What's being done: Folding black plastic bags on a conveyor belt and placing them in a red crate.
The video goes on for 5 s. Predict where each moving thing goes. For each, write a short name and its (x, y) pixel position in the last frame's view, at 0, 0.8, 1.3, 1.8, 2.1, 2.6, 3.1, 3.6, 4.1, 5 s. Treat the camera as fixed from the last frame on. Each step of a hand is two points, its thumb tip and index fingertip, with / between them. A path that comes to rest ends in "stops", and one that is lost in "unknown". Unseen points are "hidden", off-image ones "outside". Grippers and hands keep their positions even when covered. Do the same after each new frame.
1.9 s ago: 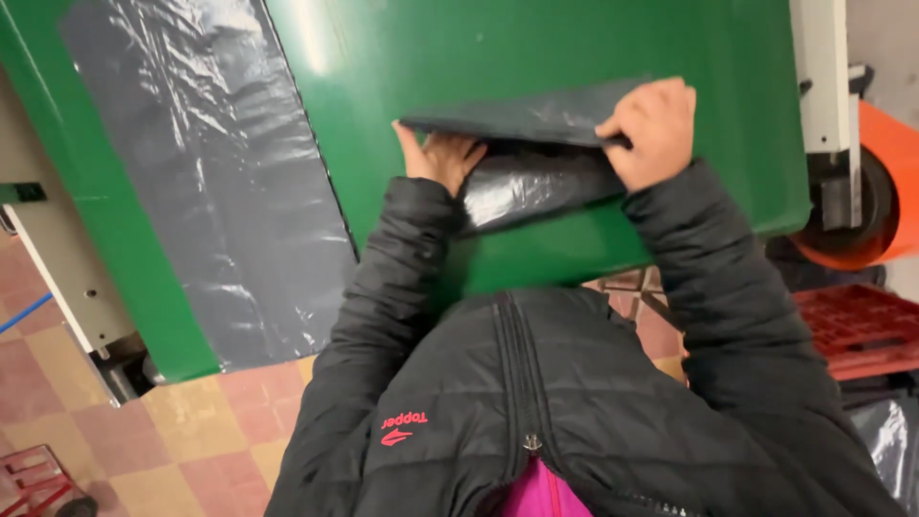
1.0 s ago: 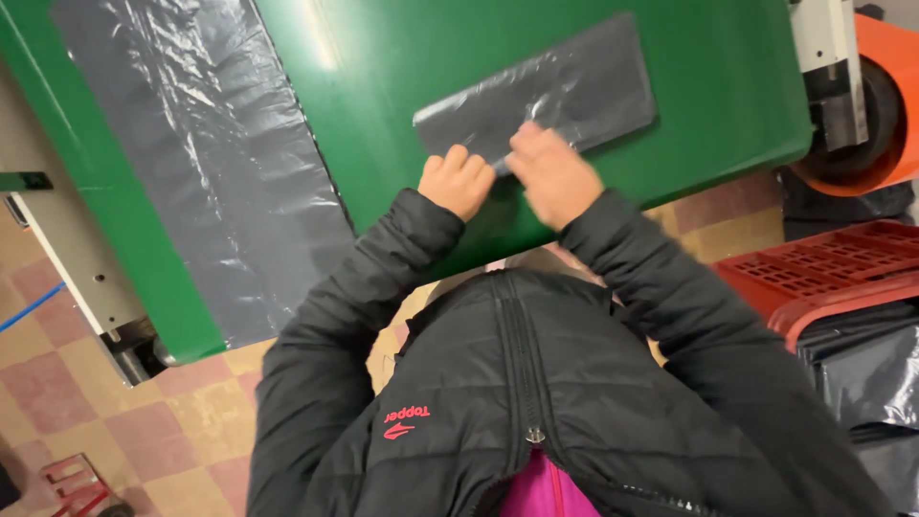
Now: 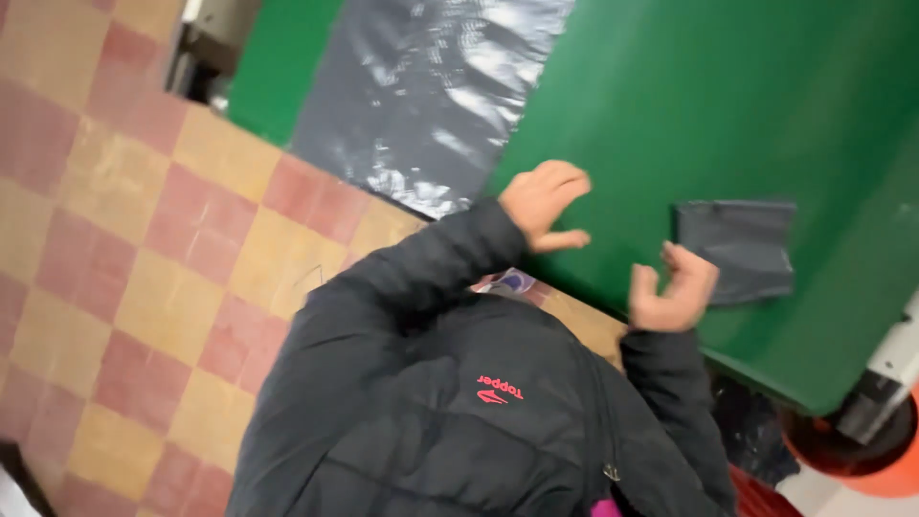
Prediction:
black plastic bag: (735, 251) (735, 251) (735, 251) (735, 251) (735, 251) (735, 251) (735, 251) (735, 251) (748, 277) (703, 366)
black plastic bag: (431, 86) (484, 63) (509, 51) (500, 48) (478, 77) (459, 90) (509, 128) (519, 134) (723, 263) (678, 326)
left hand: (584, 240)/(586, 187) (378, 129)/(386, 119) outside (514, 42)/(520, 20) outside/(429, 11) (381, 117)/(384, 100) (464, 114)/(457, 127) (517, 84)/(491, 60) (729, 216)/(712, 197) (702, 353)/(732, 355)
right hand: (644, 265)/(671, 248) (534, 211)/(528, 195) outside (574, 13)/outside (518, 136)/(518, 127) (496, 138)/(498, 135) (473, 192)/(465, 171) (514, 175)/(510, 168) (727, 281)/(767, 292) (684, 345)/(752, 334)

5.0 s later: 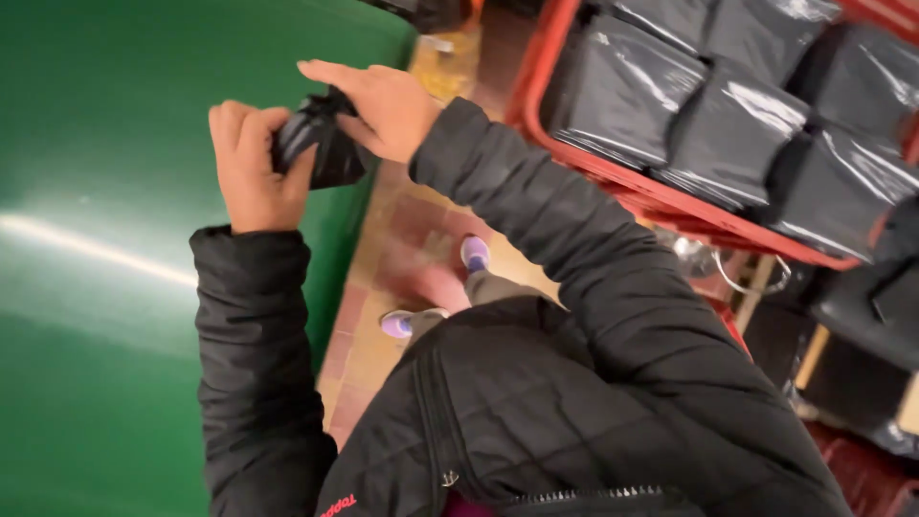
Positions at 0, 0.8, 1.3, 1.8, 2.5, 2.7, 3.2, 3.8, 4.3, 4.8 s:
black plastic bag: (319, 141) (905, 91) outside hidden hidden hidden hidden hidden hidden hidden
black plastic bag: hidden hidden hidden hidden (325, 39) (340, 36) (306, 84) (319, 104) (310, 98) (328, 144)
left hand: (304, 146)/(285, 121) (411, 199)/(415, 231) (422, 203)/(423, 232) (432, 225)/(423, 236) (398, 166)/(381, 138) (408, 153)/(375, 125) (375, 211)/(367, 204) (202, 113)/(198, 119) (168, 107)/(151, 115) (228, 217)/(258, 164)
right hand: (347, 132)/(307, 59) outside (884, 90)/outside (575, 77)/(557, 35) outside outside (475, 29)/(470, 16) outside (273, 2)/outside (338, 112)/(317, 111)

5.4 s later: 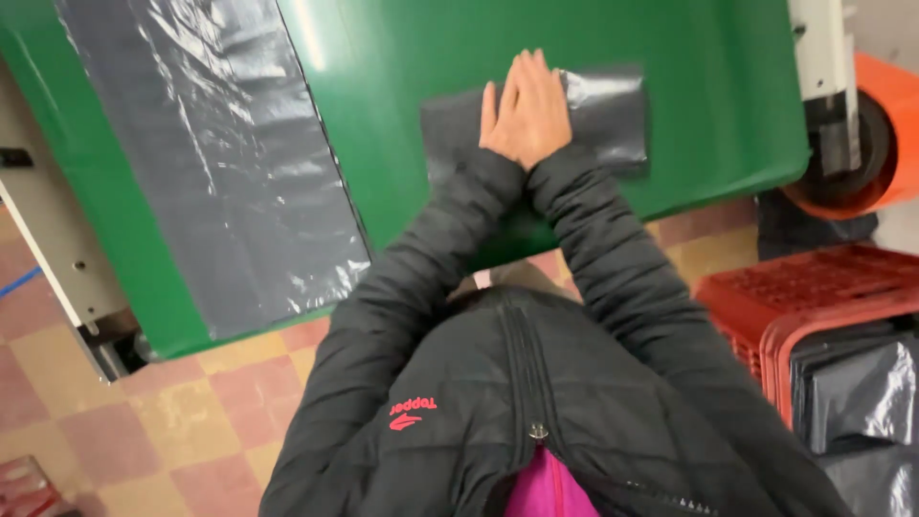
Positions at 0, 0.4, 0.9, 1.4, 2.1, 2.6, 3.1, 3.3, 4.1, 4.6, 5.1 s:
black plastic bag: (538, 129) (521, 138) (510, 147) (514, 141) (586, 129) stops
black plastic bag: (223, 158) (223, 158) (223, 158) (223, 158) (223, 171) (284, 109) (295, 75) (272, 77) (269, 148) (339, 126) (358, 129)
left hand: (543, 126)/(534, 77) (457, 204)/(457, 162) (468, 152)/(468, 157) (442, 161)/(412, 155) (295, 293)/(280, 273) (186, 54)/(186, 46) (211, 5)/outside (300, 74)/(293, 50) (262, 206)/(251, 199) (299, 120)/(301, 133) (323, 110)/(302, 99)
right hand: (512, 121)/(526, 72) (552, 146)/(584, 85) (528, 184)/(521, 181) (523, 166)/(535, 143) (372, 246)/(350, 238) (378, 40)/(385, 34) outside outside (326, 188)/(298, 169) (375, 164)/(363, 149) (396, 156)/(396, 148)

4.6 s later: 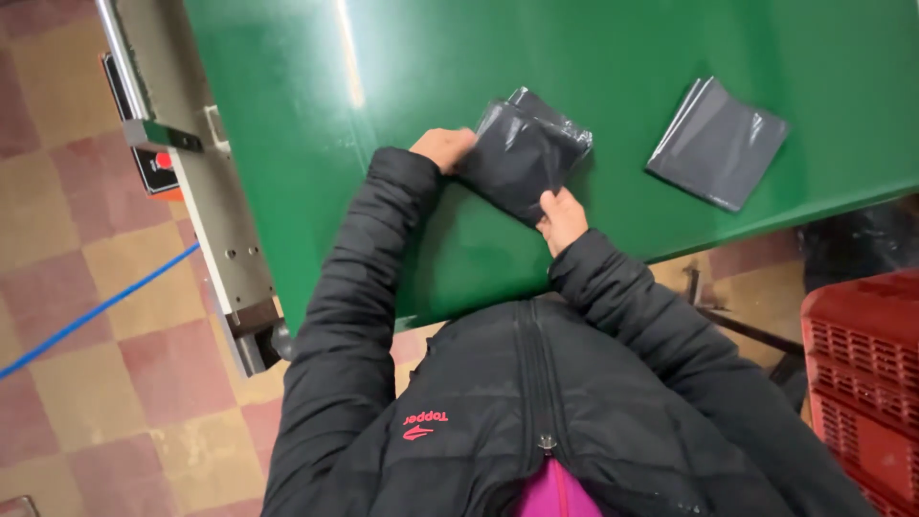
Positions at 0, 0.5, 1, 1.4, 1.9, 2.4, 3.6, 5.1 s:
black plastic bag: (718, 144) (718, 144) (735, 139) (725, 155) (843, 307) hidden hidden hidden
black plastic bag: (524, 155) (554, 159) (751, 139) (748, 156) (855, 308) hidden hidden hidden
black plastic bag: hidden hidden hidden hidden hidden hidden (694, 106) (707, 167)
left hand: (482, 146)/(470, 158) (526, 139)/(510, 127) (719, 111)/(701, 103) (722, 132)/(689, 112) (912, 316)/outside (884, 338)/(867, 335) (686, 311)/(699, 279) (664, 265)/(664, 255)
right hand: (542, 193)/(529, 178) (566, 187)/(560, 179) (781, 131)/(823, 118) (766, 161)/(802, 148) (874, 313)/(913, 283) unknown

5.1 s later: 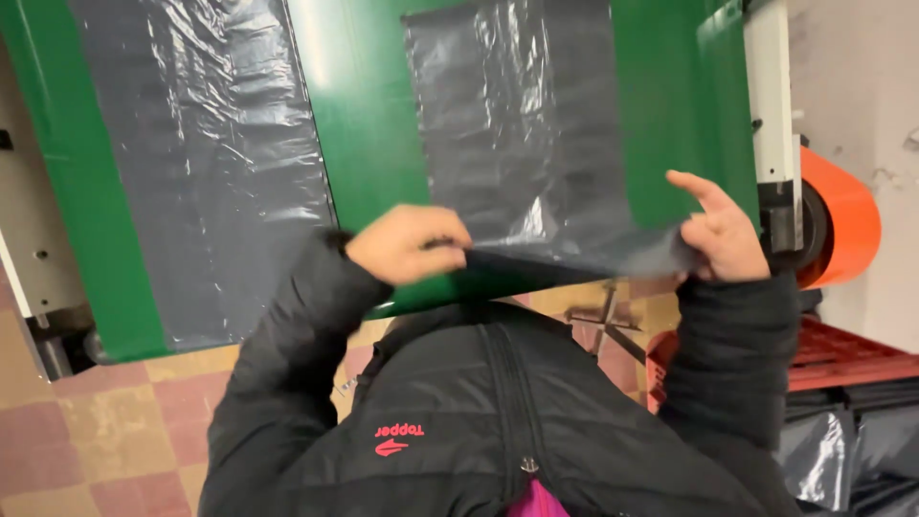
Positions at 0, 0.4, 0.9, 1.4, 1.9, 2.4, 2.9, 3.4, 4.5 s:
black plastic bag: (524, 144) (528, 113) (520, 99) (519, 158) (524, 170) (548, 160) (547, 159) (537, 181) (537, 181)
black plastic bag: (208, 165) (208, 165) (208, 165) (208, 165) (208, 165) (208, 165) (208, 165) (208, 165) (205, 112)
left hand: (458, 253)/(463, 241) (434, 19)/(421, 18) (517, 79)/(508, 47) (387, 134)/(445, 128) (474, 235)/(470, 214) (530, 174)/(527, 190) (500, 145)/(486, 145) (342, 319)/(313, 281) (187, 32)/(186, 25)
right hand: (686, 219)/(672, 186) outside/(616, 37) (576, 4)/outside (582, 179)/(579, 175) (586, 206)/(581, 200) (536, 224)/(525, 214) (566, 198)/(561, 189) (456, 267)/(464, 238) (329, 24)/(335, 16)

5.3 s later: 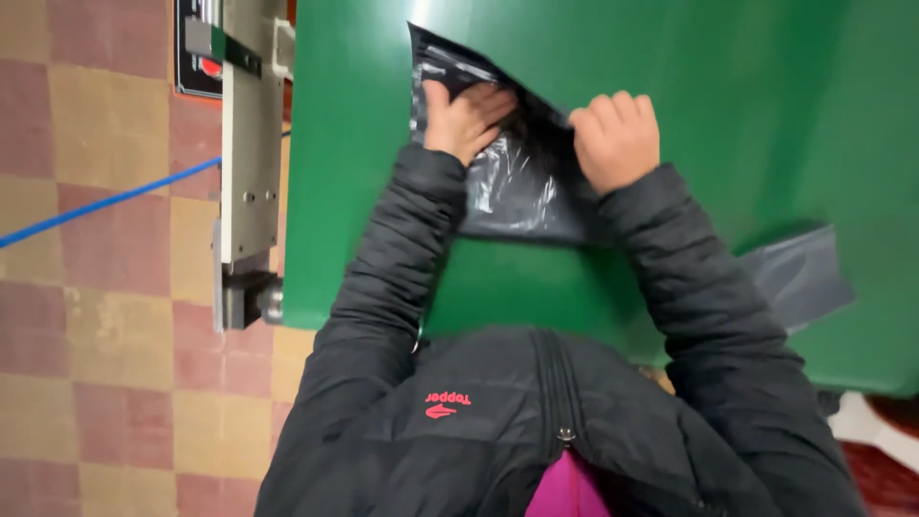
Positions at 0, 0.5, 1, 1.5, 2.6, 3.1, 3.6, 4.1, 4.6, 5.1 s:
black plastic bag: (797, 280) (797, 280) (797, 280) (797, 280) (755, 265) (846, 512) hidden hidden hidden hidden
black plastic bag: (505, 151) (498, 223) (537, 226) (571, 222) (798, 289) outside outside outside outside hidden
left hand: (454, 87)/(499, 85) (429, 255)/(416, 222) (490, 222)/(491, 236) (542, 187)/(521, 173) (744, 241)/(745, 219) outside outside outside outside (696, 373)/(739, 347)
right hand: (581, 125)/(578, 120) (544, 258)/(537, 247) (515, 286)/(501, 271) (575, 237)/(563, 226) (785, 288)/(858, 278) (846, 504)/(863, 489) outside outside outside (746, 384)/(801, 352)

